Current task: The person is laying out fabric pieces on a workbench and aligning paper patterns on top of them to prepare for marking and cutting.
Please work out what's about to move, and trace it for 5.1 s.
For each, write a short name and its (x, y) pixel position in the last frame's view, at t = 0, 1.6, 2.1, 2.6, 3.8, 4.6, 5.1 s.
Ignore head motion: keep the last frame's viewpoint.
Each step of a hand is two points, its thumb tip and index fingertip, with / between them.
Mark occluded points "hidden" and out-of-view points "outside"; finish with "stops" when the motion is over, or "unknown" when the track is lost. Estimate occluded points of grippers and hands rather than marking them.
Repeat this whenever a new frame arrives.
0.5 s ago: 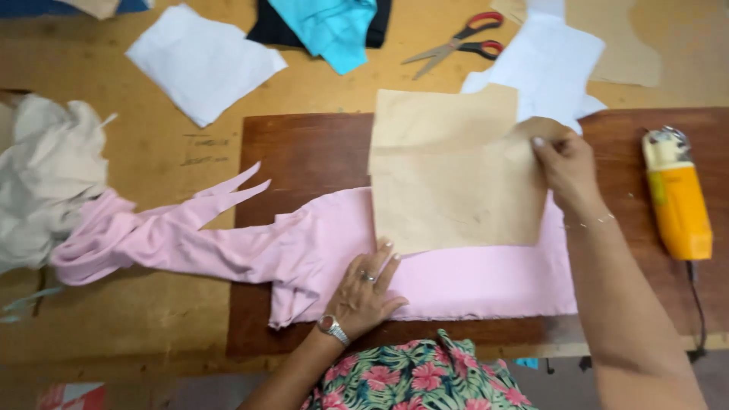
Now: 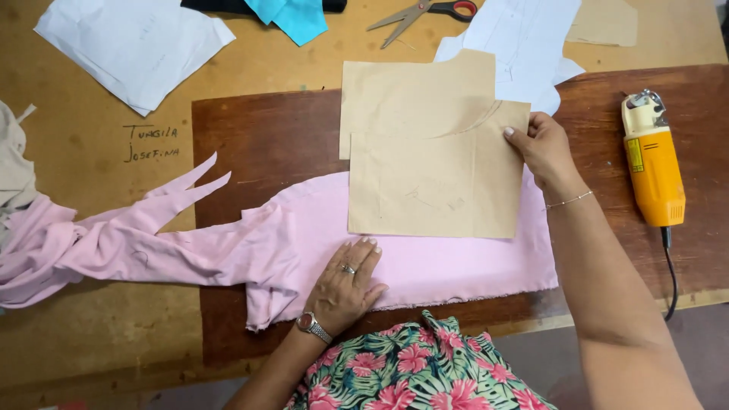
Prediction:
brown paper pattern piece: (439, 182) (432, 119) (426, 119) outside (487, 19) stops
white paper pattern with curved armhole: (131, 48) (131, 48) (131, 48) (139, 32) (296, 119) (305, 83) (273, 54)
white paper pattern piece: (131, 46) (131, 46) (131, 46) (140, 28) (301, 111) (297, 73) (267, 46)
left hand: (388, 286)/(380, 249) (320, 227)/(310, 206) (126, 80)/(117, 101) (155, 83)/(102, 88) (263, 165)/(250, 161) (304, 88)/(289, 74) (235, 41)/(215, 35)
right hand: (508, 129)/(517, 120) (474, 137)/(492, 133) (481, 125)/(487, 120) (584, 79)/(576, 50) (341, 80)/(351, 49) (320, 83)/(326, 61) (361, 45)/(367, 47)

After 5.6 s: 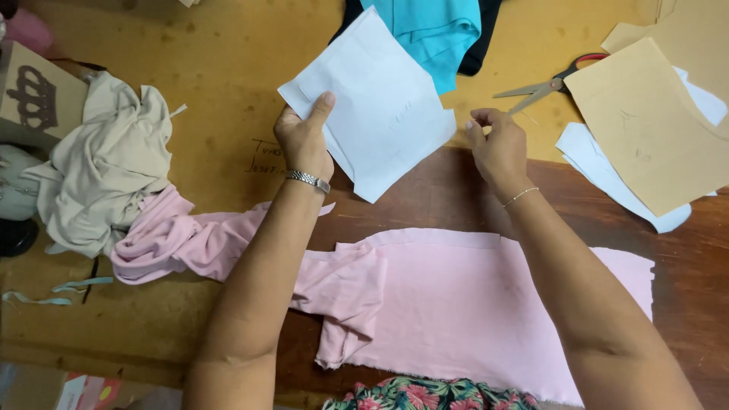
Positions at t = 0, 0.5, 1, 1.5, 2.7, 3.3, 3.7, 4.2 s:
white paper pattern with curved armhole: (367, 112) (353, 131) (329, 150) (314, 223) (581, 321) (565, 337) (556, 330) (554, 330)
white paper pattern piece: (374, 105) (369, 121) (653, 227) (570, 190) (643, 330) stops
left hand: (338, 88)/(325, 85) (298, 84)/(286, 78) (274, 146)/(261, 121) (248, 190)/(232, 161) (494, 320)/(483, 293) (474, 342)/(477, 311) (467, 344)/(468, 320) (468, 343)/(468, 318)
right hand: (470, 125)/(475, 118) (438, 135)/(446, 125) outside (595, 181)/(611, 185) (651, 319)/(673, 304) (626, 325)/(627, 299) (615, 313)/(612, 287) (618, 316)/(616, 287)

